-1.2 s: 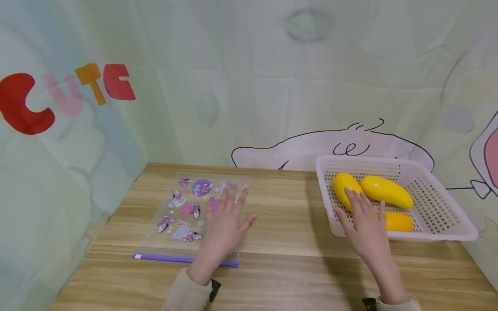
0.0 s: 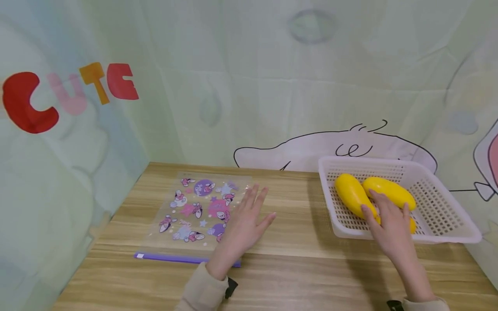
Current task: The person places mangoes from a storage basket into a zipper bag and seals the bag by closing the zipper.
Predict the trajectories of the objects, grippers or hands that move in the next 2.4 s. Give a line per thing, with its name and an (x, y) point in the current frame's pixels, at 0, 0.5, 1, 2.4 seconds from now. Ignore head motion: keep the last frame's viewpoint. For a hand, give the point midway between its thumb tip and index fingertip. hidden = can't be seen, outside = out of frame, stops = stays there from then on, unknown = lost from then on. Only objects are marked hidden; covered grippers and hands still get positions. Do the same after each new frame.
left hand: (261, 199) (266, 197) (275, 197) (303, 197)
right hand: (355, 197) (367, 198) (377, 199) (410, 189)

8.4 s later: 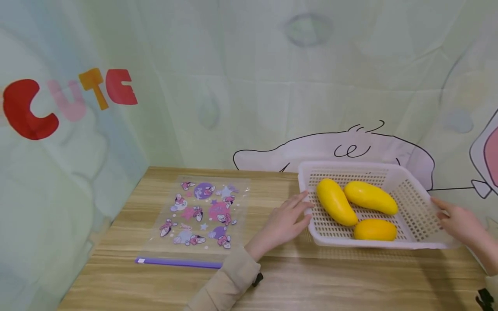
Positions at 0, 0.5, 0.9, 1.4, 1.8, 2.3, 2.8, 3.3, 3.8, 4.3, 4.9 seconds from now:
white plastic storage basket: (373, 206) (370, 208) (366, 208) (363, 209) (361, 209) (360, 209) (357, 210) (354, 211) (351, 212) stops
left hand: (303, 208) (298, 210) (294, 212) (291, 212) (288, 213) (287, 213) (282, 215) (278, 216) (275, 217) (271, 218) (270, 214)
right hand: (425, 203) (421, 205) (416, 205) (415, 207) (413, 208) (412, 207) (408, 208) (405, 210) (402, 211) stops

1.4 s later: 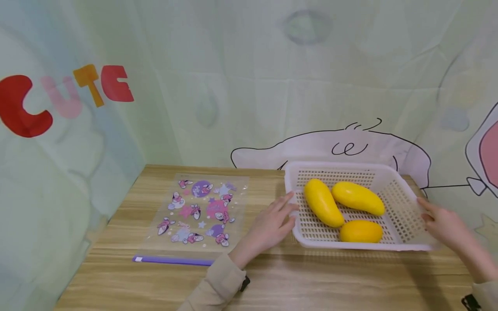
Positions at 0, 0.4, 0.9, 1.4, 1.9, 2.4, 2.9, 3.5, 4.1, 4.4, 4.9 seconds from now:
white plastic storage basket: (360, 206) (357, 207) (357, 207) (354, 208) (350, 209) (348, 209) stops
left hand: (288, 210) (285, 211) (284, 211) (280, 213) (276, 214) (273, 215) (268, 216) (268, 212) (258, 206) (247, 207) (225, 212)
right hand: (411, 205) (408, 206) (407, 205) (404, 206) (400, 207) (398, 209) stops

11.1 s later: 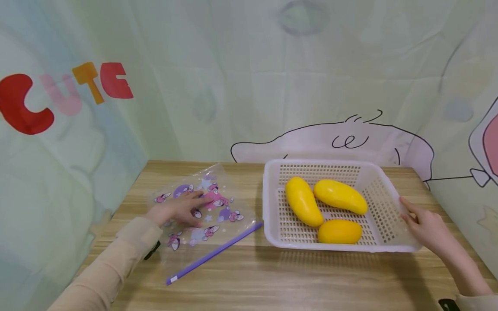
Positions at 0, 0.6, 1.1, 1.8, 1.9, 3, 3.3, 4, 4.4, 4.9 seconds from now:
left hand: (199, 210) (200, 210) (200, 209) (198, 207) (198, 207) (196, 206) (196, 206) (194, 207) (198, 211) (215, 209)

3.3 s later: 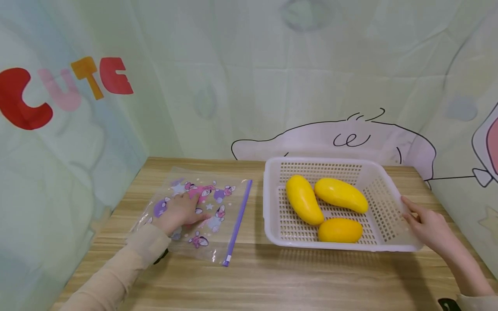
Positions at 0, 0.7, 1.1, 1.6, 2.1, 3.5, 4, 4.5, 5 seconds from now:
left hand: (196, 203) (194, 204) (198, 208) (215, 206) (226, 201) (230, 208) (230, 204) (227, 202) (228, 199)
right hand: (392, 205) (391, 205) (392, 204) (391, 204) (389, 202) (370, 199) (363, 197) (354, 197) (344, 199)

